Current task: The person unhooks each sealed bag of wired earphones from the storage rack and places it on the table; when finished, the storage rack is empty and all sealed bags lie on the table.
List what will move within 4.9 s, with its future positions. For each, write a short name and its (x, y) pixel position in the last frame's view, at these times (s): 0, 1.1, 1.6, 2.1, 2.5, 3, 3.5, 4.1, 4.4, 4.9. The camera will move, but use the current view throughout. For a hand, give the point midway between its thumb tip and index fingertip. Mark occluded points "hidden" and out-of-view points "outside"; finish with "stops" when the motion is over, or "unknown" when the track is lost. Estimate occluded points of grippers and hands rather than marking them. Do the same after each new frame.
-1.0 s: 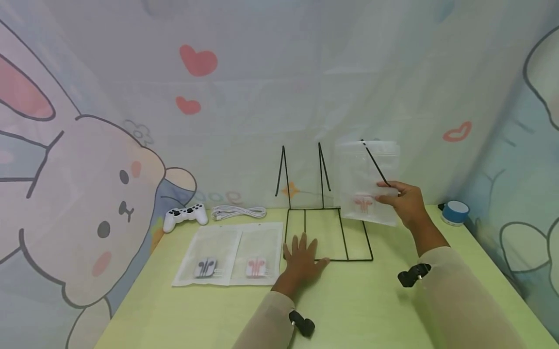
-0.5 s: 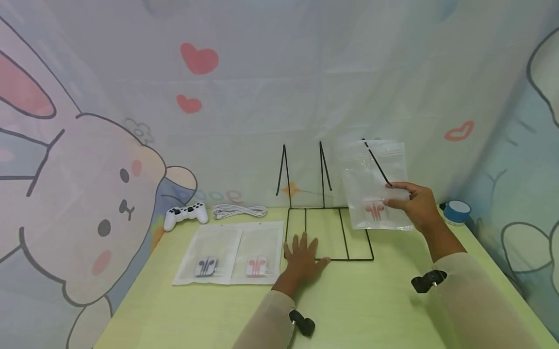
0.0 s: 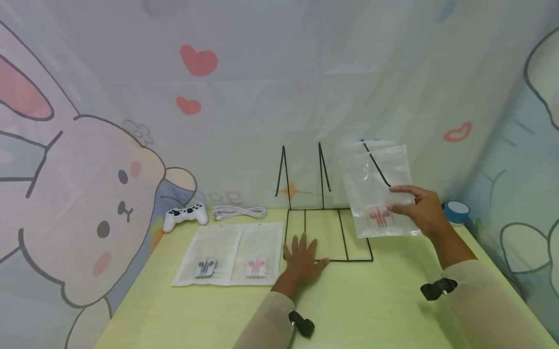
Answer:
clear sealed bag of pink earphones: (379, 190) (387, 205) (392, 212) (396, 219) (398, 224) (400, 228) (401, 235) (409, 234) (411, 236) (408, 243)
right hand: (380, 198) (390, 209) (394, 217) (399, 223) (401, 226) (403, 230) (405, 235) (406, 228) (406, 230) (402, 236)

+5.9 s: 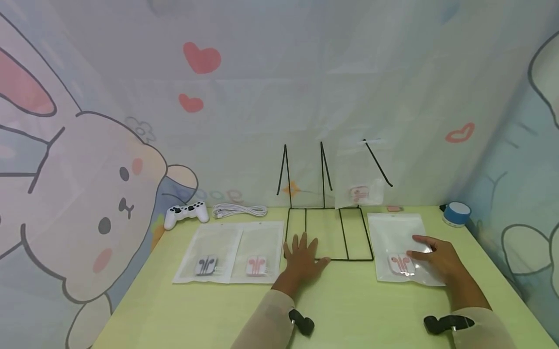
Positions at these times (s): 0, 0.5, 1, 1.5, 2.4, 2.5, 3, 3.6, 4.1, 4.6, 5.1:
clear sealed bag of pink earphones: (364, 173) (364, 173) (364, 173) (364, 173) (364, 173) (362, 175) (363, 178) (372, 185) (382, 195) (386, 203) (392, 215)
right hand: (400, 240) (402, 238) (401, 225) (385, 202) (369, 185) (368, 186) (361, 190) (373, 193) (381, 201) (388, 209) (395, 219)

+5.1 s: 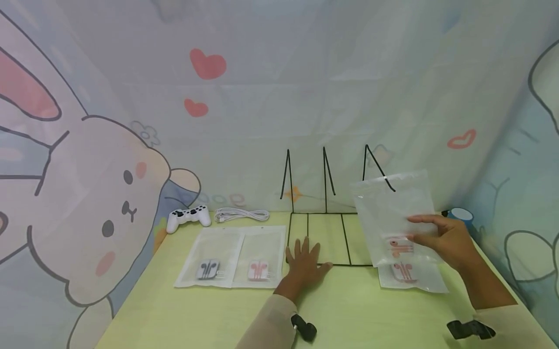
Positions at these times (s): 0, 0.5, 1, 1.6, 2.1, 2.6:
clear sealed bag of pink earphones: (397, 220) (400, 229) (402, 234) (412, 247) (432, 248) (446, 254)
right hand: (398, 225) (402, 232) (404, 237) (413, 246) (427, 243) (439, 247)

